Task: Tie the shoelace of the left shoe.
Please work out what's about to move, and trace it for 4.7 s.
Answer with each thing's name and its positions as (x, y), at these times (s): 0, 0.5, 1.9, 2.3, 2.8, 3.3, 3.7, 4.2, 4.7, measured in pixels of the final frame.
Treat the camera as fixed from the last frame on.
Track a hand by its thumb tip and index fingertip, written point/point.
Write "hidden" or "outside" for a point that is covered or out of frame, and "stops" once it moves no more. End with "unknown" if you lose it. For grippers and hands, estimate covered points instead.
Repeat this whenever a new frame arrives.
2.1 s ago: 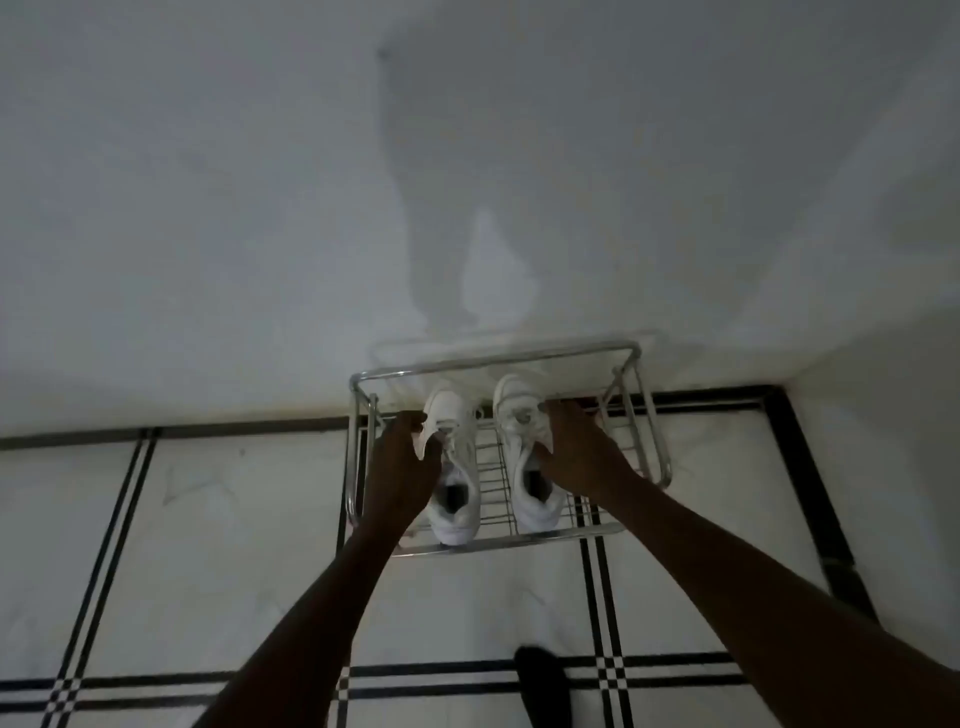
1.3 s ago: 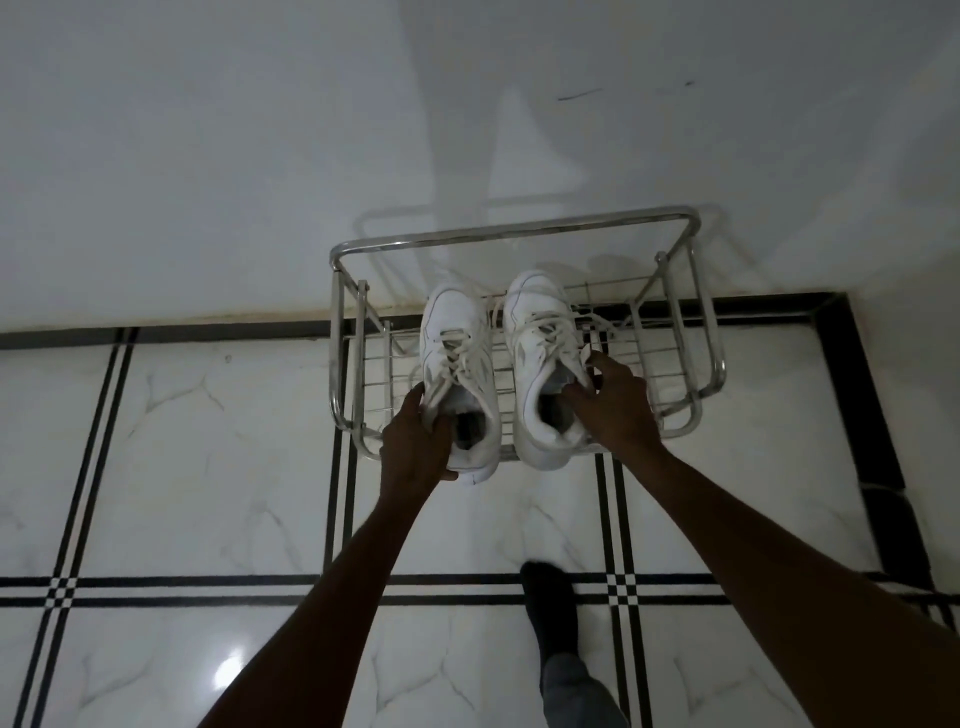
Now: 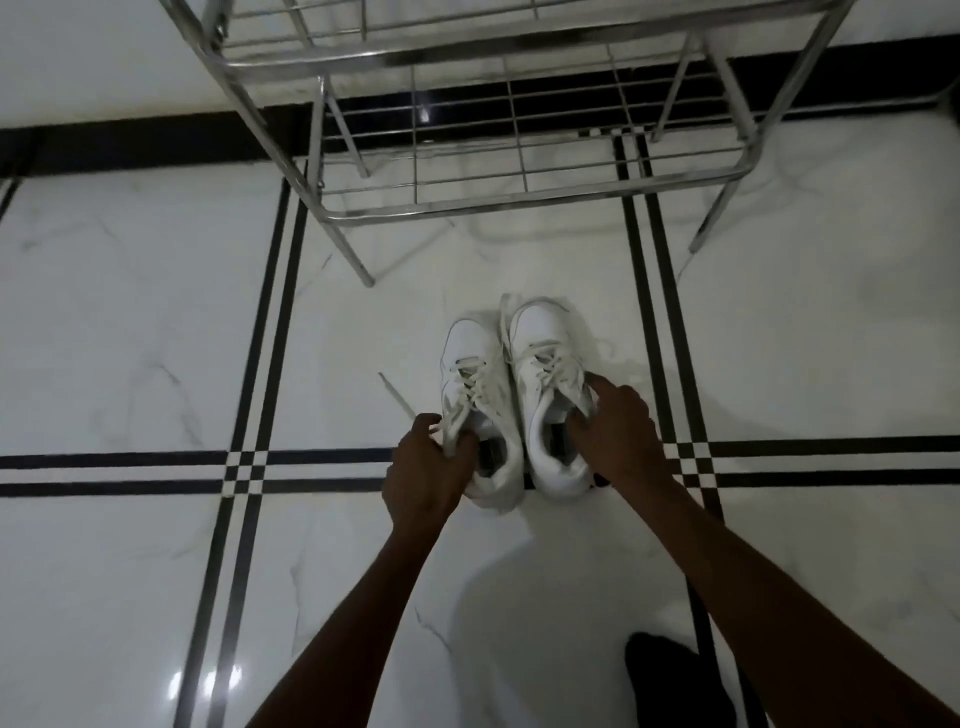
white lace-up sneaker: (480, 405) (474, 415) (451, 445) (452, 448) (442, 453) (430, 465) (437, 458) (437, 459) (444, 449)
white lace-up sneaker: (550, 395) (499, 506) stops
left hand: (471, 428)/(448, 425) (465, 420)/(422, 432) (422, 409)/(421, 439) (418, 419)/(411, 433) (411, 408)/(411, 429) (394, 353)/(421, 386) (411, 381)/(431, 400) (389, 375)/(421, 385) (343, 417)/(364, 421)
right hand: (569, 412)/(585, 377) (489, 415)/(497, 414) (463, 390)/(477, 402) (468, 404)/(480, 417) (443, 397)/(450, 415) (394, 395)/(412, 421) (447, 379)/(440, 377) (421, 401)/(435, 390) (499, 381)/(506, 393)

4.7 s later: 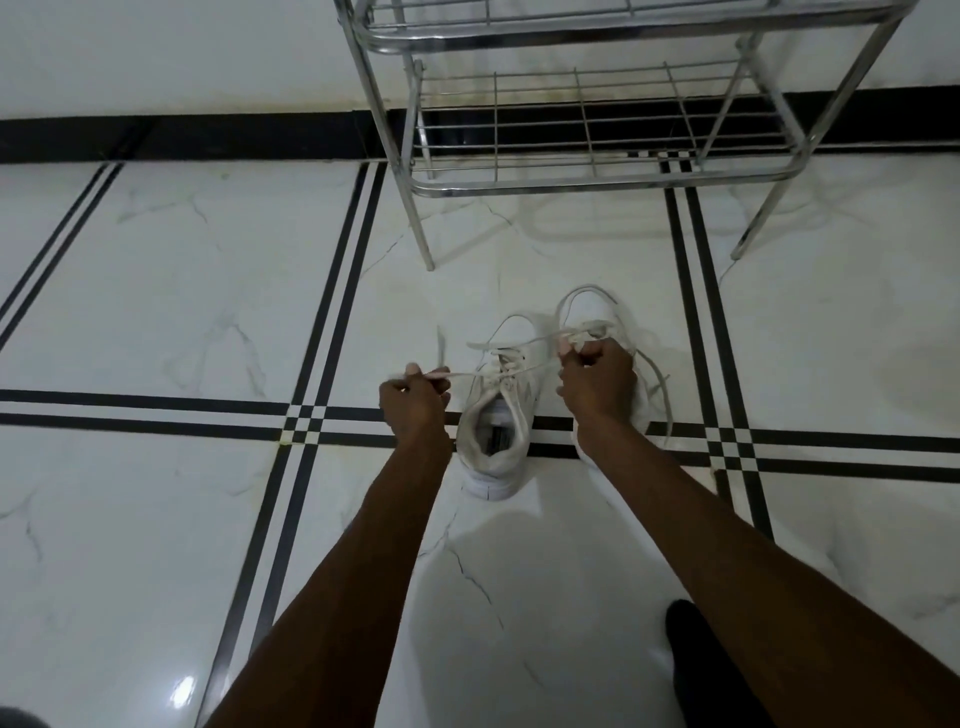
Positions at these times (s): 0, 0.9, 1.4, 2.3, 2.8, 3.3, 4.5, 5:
left hand: (410, 367)/(425, 377) (428, 373)/(444, 380) (433, 375)/(445, 387) (466, 384)/(463, 412) (469, 319)/(488, 336) (481, 347)/(491, 331) (473, 366)/(473, 362) (443, 399)/(444, 397)
right hand: (560, 341)/(566, 352) (549, 395)/(547, 383) (539, 390)/(551, 379) (536, 378)/(541, 390) (506, 327)/(488, 330) (493, 350)/(498, 344) (515, 355)/(523, 348) (571, 367)/(576, 363)

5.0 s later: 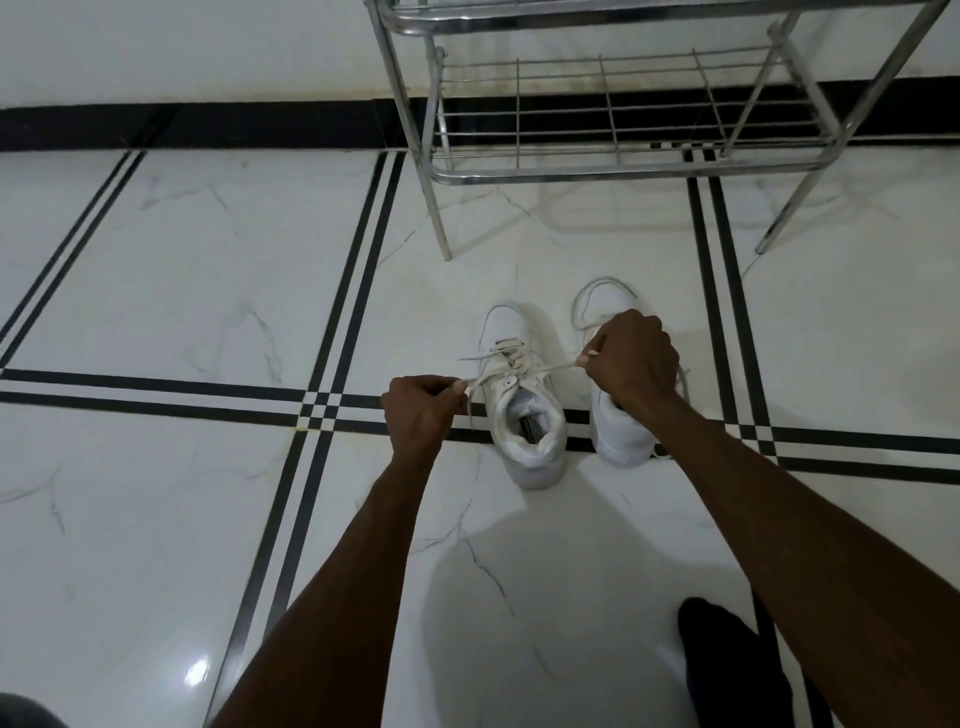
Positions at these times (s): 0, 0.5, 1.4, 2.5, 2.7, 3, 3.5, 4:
left hand: (460, 388)/(460, 386) (459, 375)/(455, 376) (489, 389)/(490, 373) (492, 378)/(496, 370) (486, 373)/(488, 372) (463, 398)/(480, 390) (442, 405)/(466, 392) (454, 358)/(484, 369)
right hand: (589, 359)/(594, 355) (577, 352)/(583, 348) (566, 357)/(554, 347) (562, 378)/(538, 358) (566, 373)/(549, 372) (575, 369)/(570, 383) (573, 371)/(578, 391) (548, 377)/(539, 396)

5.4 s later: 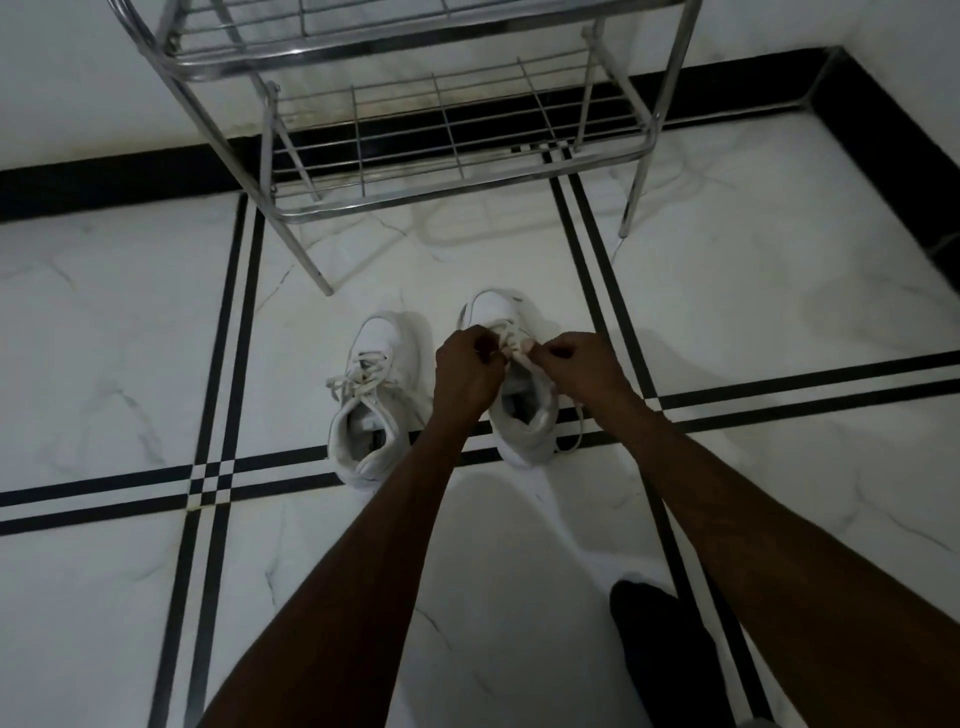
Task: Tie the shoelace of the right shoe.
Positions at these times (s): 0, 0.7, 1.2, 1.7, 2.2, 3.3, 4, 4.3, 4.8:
white lace-up sneaker: (514, 377) (508, 377) (498, 387) stops
left hand: (500, 352)/(497, 349) (468, 335)/(464, 344) (457, 343)/(455, 351) (482, 354)/(476, 368) (448, 356)/(451, 370) (469, 301)/(491, 342) (474, 314)/(458, 288) (446, 319)/(461, 321) (400, 325)/(412, 321)
right hand: (522, 342)/(538, 369) (521, 337)/(513, 332) (519, 329)/(507, 327) (500, 358)/(501, 360) (523, 346)/(523, 353) (487, 336)/(501, 338) (495, 325)/(489, 309) (525, 290)/(497, 312) (571, 314)/(543, 323)

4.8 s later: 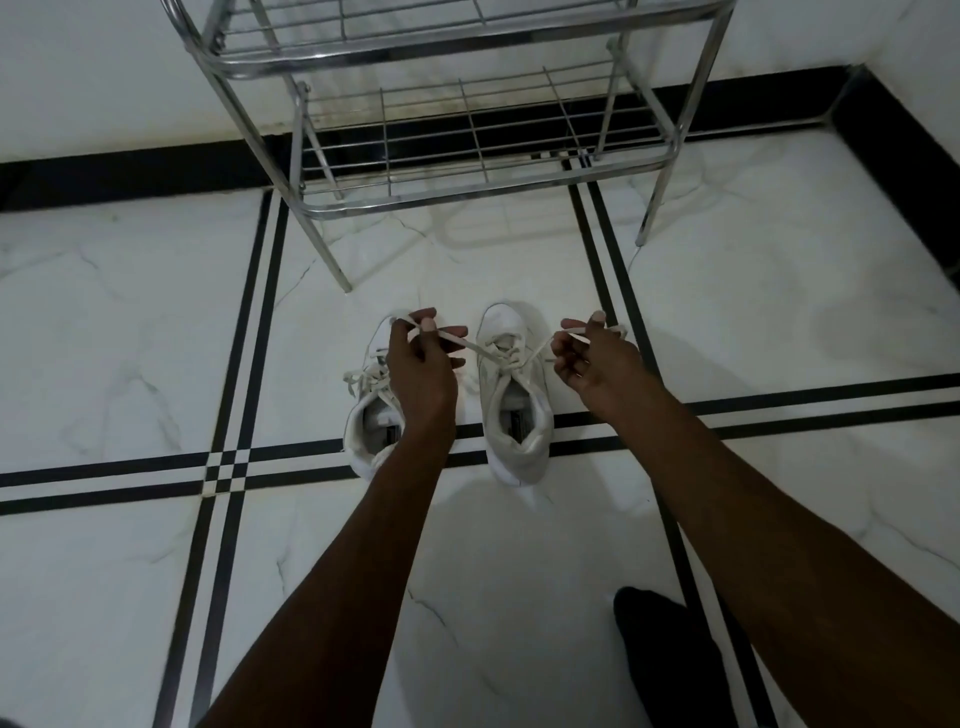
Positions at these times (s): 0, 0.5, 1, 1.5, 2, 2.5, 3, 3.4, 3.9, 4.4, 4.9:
left hand: (422, 322)/(432, 319) (511, 344)/(500, 364) (471, 375)/(471, 375) (472, 362)/(453, 373) (482, 365)/(475, 384) (484, 309)/(504, 329) (498, 342)/(510, 323) (500, 348)/(489, 317) (498, 345)/(493, 333) (492, 347)/(492, 346) (434, 392)/(444, 386)
right hand: (589, 319)/(561, 327) (519, 355)/(526, 362) (543, 366)/(544, 370) (539, 365)/(550, 371) (549, 368)/(557, 386) (531, 317)/(512, 312) (514, 336)/(517, 330) (495, 328)/(503, 332) (522, 351)/(522, 341) (530, 340)/(539, 336) (580, 359)/(591, 370)

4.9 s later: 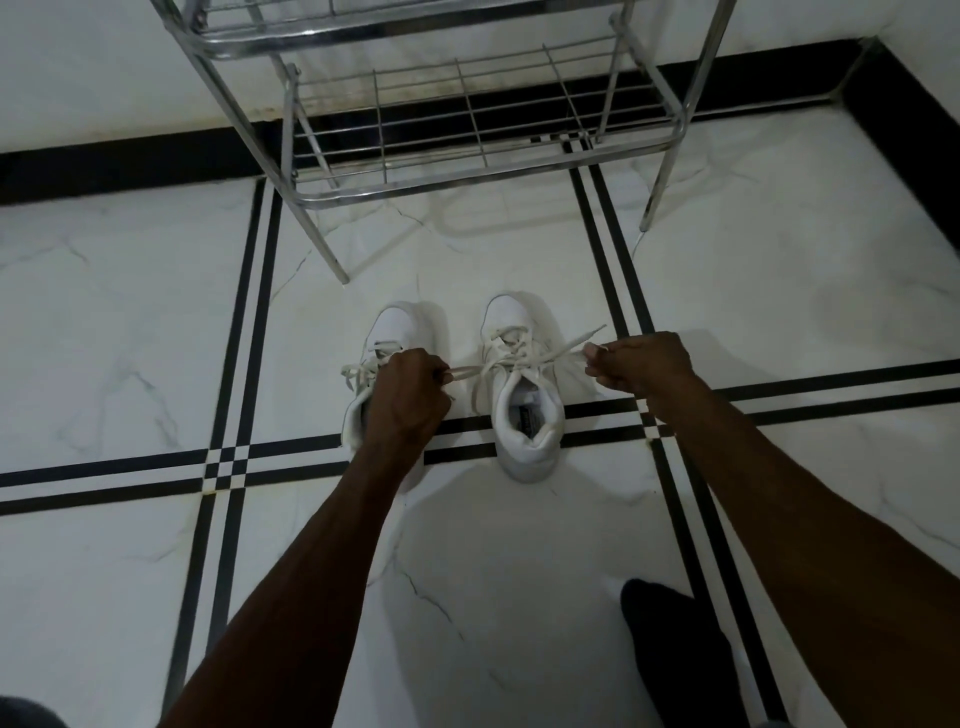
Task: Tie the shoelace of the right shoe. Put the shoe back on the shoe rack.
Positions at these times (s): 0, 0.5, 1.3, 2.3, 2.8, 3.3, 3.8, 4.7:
white lace-up sneaker: (370, 378) (370, 378) (370, 378) (370, 378) (367, 407) (408, 349) hidden hidden
white lace-up sneaker: (521, 386) (521, 386) (522, 387) (521, 387) (496, 379) (488, 354) (499, 152) outside
left hand: (435, 385)/(445, 380) (430, 397)/(439, 394) (483, 378)/(492, 372) (443, 358)/(440, 342) (401, 412)/(393, 418) (402, 396)/(404, 382) (265, 227)/(287, 209) outside
right hand: (584, 350)/(595, 360) (587, 358)/(594, 369) (562, 369)/(553, 373) (534, 365)/(539, 369) (504, 392)/(519, 346) (508, 367)/(520, 320) (551, 192)/(577, 104) outside

